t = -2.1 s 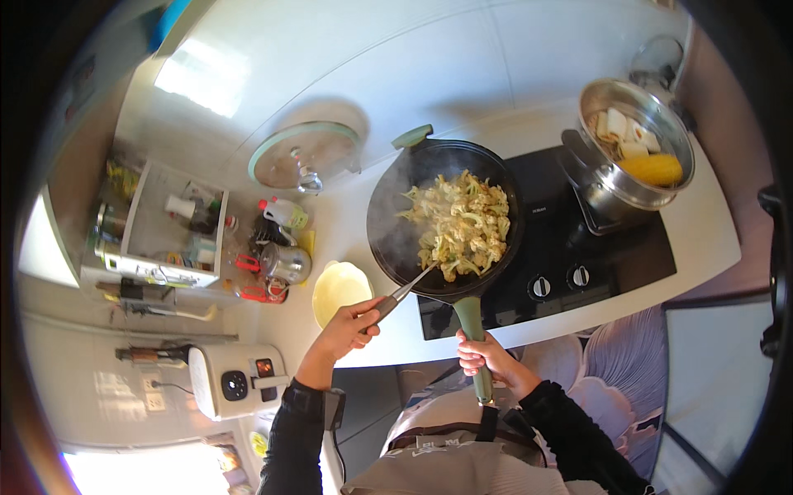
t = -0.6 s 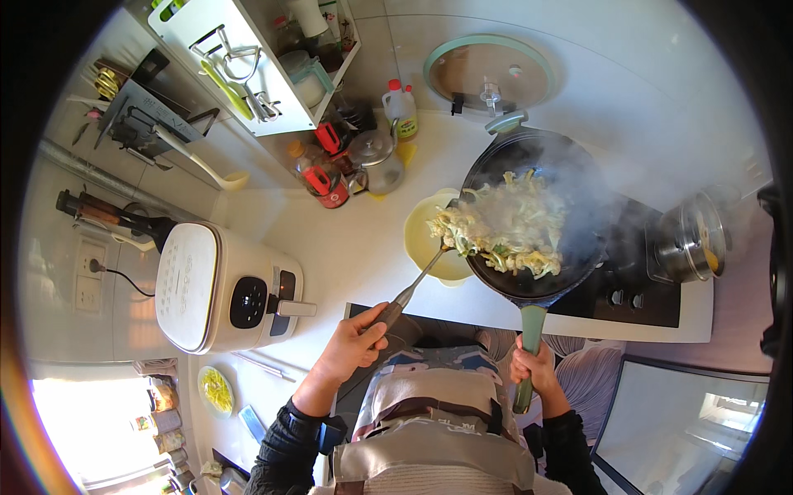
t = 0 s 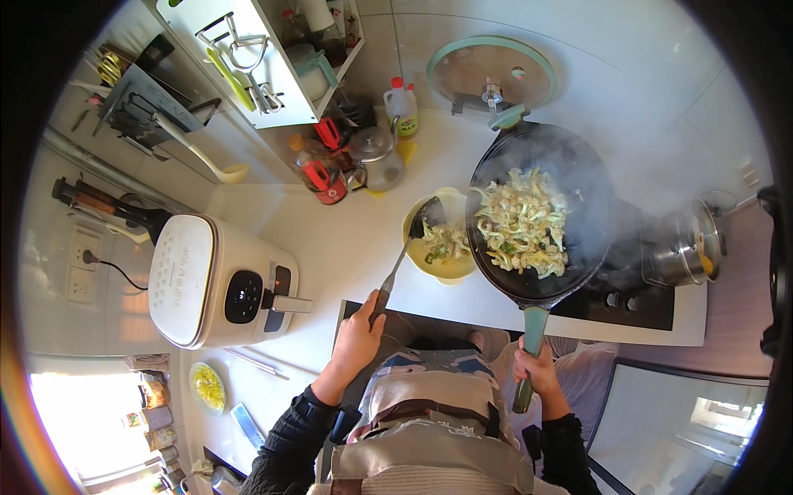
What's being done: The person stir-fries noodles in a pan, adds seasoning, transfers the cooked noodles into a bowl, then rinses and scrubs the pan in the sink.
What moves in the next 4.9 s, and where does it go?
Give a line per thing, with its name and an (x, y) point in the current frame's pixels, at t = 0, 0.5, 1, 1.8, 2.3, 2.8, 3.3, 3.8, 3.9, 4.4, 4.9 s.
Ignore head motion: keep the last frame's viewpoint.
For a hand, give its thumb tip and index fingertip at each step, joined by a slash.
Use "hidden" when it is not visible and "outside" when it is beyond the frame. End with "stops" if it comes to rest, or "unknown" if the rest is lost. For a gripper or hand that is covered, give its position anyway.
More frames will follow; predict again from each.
black wok with green handle: (540, 215) (528, 213) (516, 204) (517, 200) (519, 205) (524, 206) (525, 208) (516, 203) (516, 202) (512, 193) (513, 195)
spatula with metal shaft and grey handle: (398, 264) (395, 265) (452, 301) (436, 285) (425, 288) (406, 289) (428, 223) (404, 252) (393, 255) (433, 241) (412, 262)
stir-fried cauliflower: (520, 223) (502, 226) (482, 219) (480, 212) (458, 224) (471, 223) (467, 225) (453, 237) (451, 237) (445, 236) (450, 241)
left hand: (382, 318)/(373, 289) (366, 336)/(356, 311) (387, 345)/(417, 315) (367, 334)/(390, 309) (367, 333)/(389, 306) (367, 342)/(372, 312) (401, 281)/(403, 246) (373, 307)/(379, 274) (369, 312)/(372, 280) (391, 295)/(409, 262) (377, 319)/(389, 287)
right hand: (516, 353)/(523, 349) (506, 351)/(514, 348) (505, 346)/(511, 341) (509, 344)/(514, 338) (508, 350)/(514, 344) (516, 350)/(520, 345) (515, 355)/(521, 350) (515, 344)/(519, 339) (514, 343)/(518, 336) (516, 340)/(520, 333) (514, 335)/(519, 327)

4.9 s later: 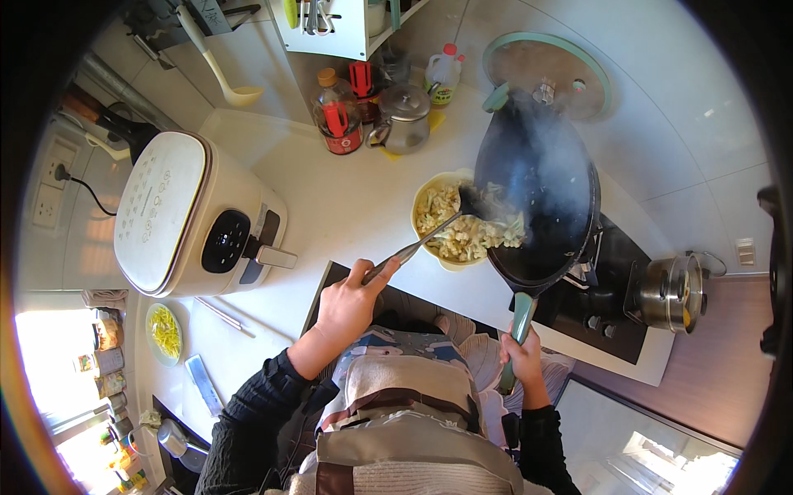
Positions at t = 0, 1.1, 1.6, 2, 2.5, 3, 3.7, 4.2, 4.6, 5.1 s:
black wok with green handle: (537, 198) (541, 192) (547, 190) (549, 181) (557, 186) (547, 184) (549, 174) (568, 179) (567, 170) (561, 167)
spatula with metal shaft and grey handle: (424, 239) (434, 230) (458, 224) (434, 212) (429, 213) (421, 216) (424, 235) (475, 269) (489, 228) (462, 170)
left hand: (371, 293)/(394, 260) (369, 274)/(397, 246) (392, 270)/(418, 236) (361, 245)/(397, 216) (381, 270)/(405, 236) (379, 280)/(395, 242) (370, 302)/(388, 260) (407, 317)/(433, 287) (392, 264)/(427, 233) (402, 242)/(413, 197)
right hand: (503, 336)/(510, 329) (504, 330)/(510, 324) (509, 330)/(516, 325) (504, 322)/(510, 316) (508, 329)/(514, 323) (505, 335)/(512, 329) (505, 329)/(511, 324) (518, 341)/(523, 334) (523, 342)/(529, 333) (516, 342)/(523, 332)

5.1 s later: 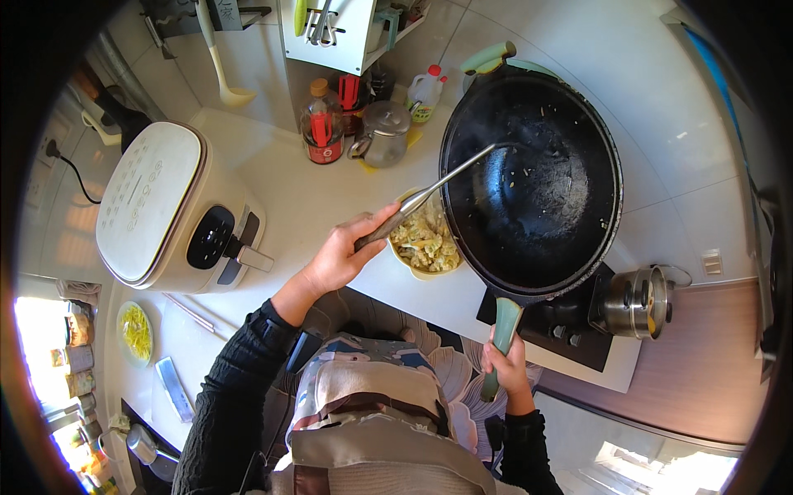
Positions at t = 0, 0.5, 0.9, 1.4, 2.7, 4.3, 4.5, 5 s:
black wok with green handle: (530, 184) (519, 192) (513, 191) (503, 188) (533, 196) (565, 216) (560, 216) (509, 273)
spatula with metal shaft and grey handle: (440, 183) (442, 196) (441, 221) (416, 226) (385, 228) (389, 226) (381, 218) (367, 225)
left hand: (380, 248)/(393, 206) (361, 249)/(387, 215) (355, 264)/(386, 228) (341, 285)/(368, 245) (346, 285)/(349, 250) (331, 245)/(336, 230) (331, 226)/(334, 218) (319, 402)/(318, 386)
right hand: (485, 346)/(492, 337) (480, 343)/(487, 337) (473, 335)/(480, 331) (472, 330)/(478, 326) (476, 342)/(482, 334) (501, 358)/(504, 350) (510, 363)/(509, 355) (550, 431)/(547, 414)

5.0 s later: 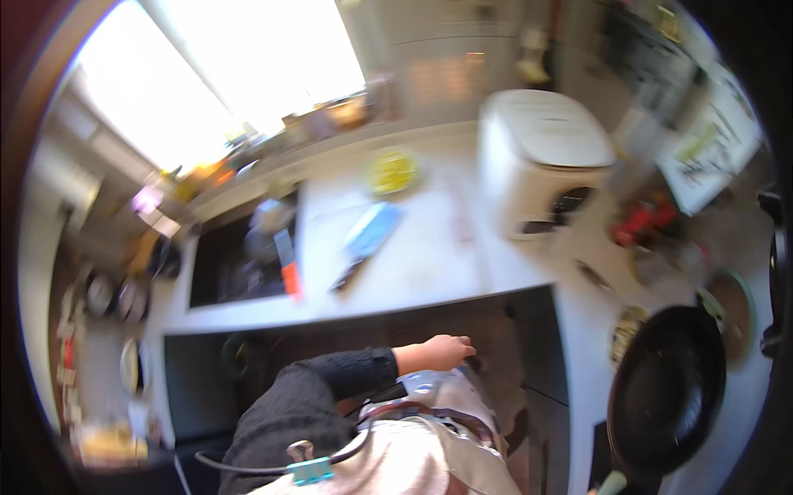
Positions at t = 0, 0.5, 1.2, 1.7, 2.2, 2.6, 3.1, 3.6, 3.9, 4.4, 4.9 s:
black wok with green handle: (667, 390) (412, 355) (183, 277) (205, 255) (208, 238) (206, 248) (207, 248) (208, 229) (213, 229) (218, 228) (203, 242)
faucet lever handle: hidden hidden (151, 232) (169, 221) stops
left hand: (460, 362)/(472, 352) (304, 409)/(308, 400) (199, 400)/(198, 391) (196, 238)/(199, 222) (189, 263)/(184, 245) (171, 325)/(168, 307) (165, 326)/(161, 307) (160, 327)/(156, 307) (160, 326)/(156, 307) (160, 325)/(158, 305) (161, 319)/(158, 299)
right hand: outside outside/(433, 486) (204, 293)/(201, 296) (210, 297)/(213, 299) (201, 304)/(205, 304) (198, 316)/(200, 315) (201, 317)/(203, 315) (200, 300)/(206, 297) (204, 302)/(210, 299) (213, 310)/(217, 306) (204, 317)/(205, 314)

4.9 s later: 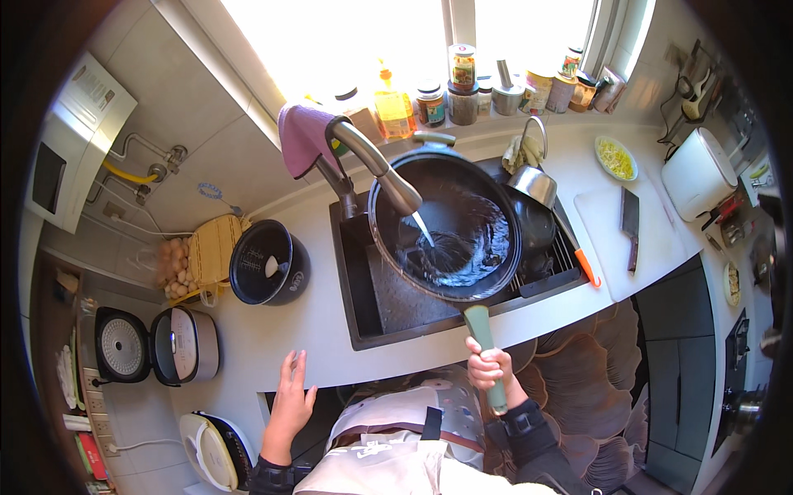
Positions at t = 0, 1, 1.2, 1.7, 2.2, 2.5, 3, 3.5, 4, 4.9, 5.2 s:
black wok with green handle: (445, 226) (449, 279) (455, 269) (445, 236) (447, 232) (447, 255) (471, 232) (481, 263) (411, 261) (432, 256) (402, 272)
left hand: (313, 388)/(302, 353) (344, 375)/(333, 344) (348, 376)/(336, 345) (341, 382)/(327, 357) (338, 386)/(323, 361) (332, 393)/(318, 368) (331, 374)/(324, 344) (328, 393)/(316, 368) (318, 413)/(300, 392) (322, 412)/(305, 391) (321, 418)/(303, 398)
right hand: (486, 354)/(480, 350) (561, 346)/(547, 352) (558, 317)/(547, 325) (533, 286)/(536, 289) (542, 282)/(541, 285) (548, 323)/(537, 326) (529, 349)/(522, 345) (574, 344)/(564, 344) (496, 263)/(491, 274) (511, 250)/(508, 261) (483, 256)/(477, 270)

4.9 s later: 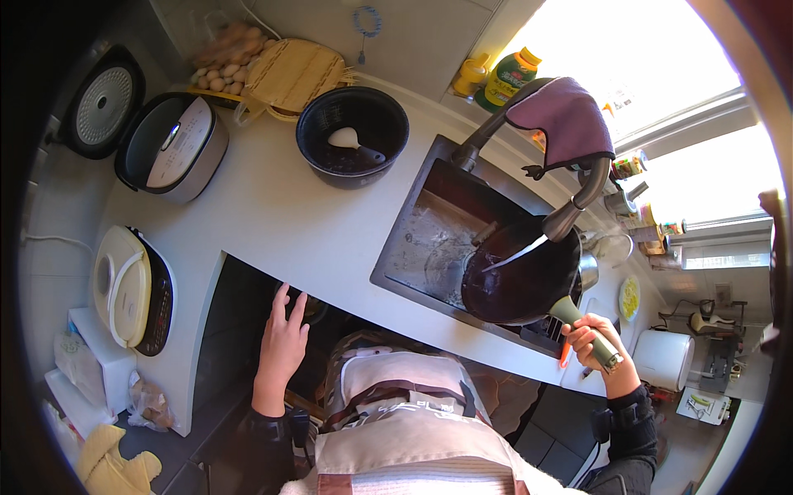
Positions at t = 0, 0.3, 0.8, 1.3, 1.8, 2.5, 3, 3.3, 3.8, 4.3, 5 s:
black wok with green handle: (522, 271) (488, 260) (521, 270) (494, 255) (477, 254) (519, 270) (542, 250) (536, 257) (549, 238) (523, 306) (540, 263)
left hand: (306, 327)/(303, 295) (301, 333)/(296, 301) (302, 335)/(297, 305) (296, 329)/(290, 298) (300, 329)/(296, 297) (324, 304)/(329, 272) (323, 288)/(349, 255) (288, 279)/(313, 247) (308, 283)/(331, 254) (376, 278)/(395, 261) (474, 175)/(474, 173)
right hand: (580, 320)/(573, 326) (560, 307)/(550, 313) (580, 308)/(573, 313) (564, 291)/(555, 298) (548, 279)/(540, 286) (549, 373)/(540, 370) (504, 372)/(499, 362) (500, 380)/(498, 373) (506, 364)/(504, 357) (530, 426)/(523, 419) (513, 388)/(506, 380)

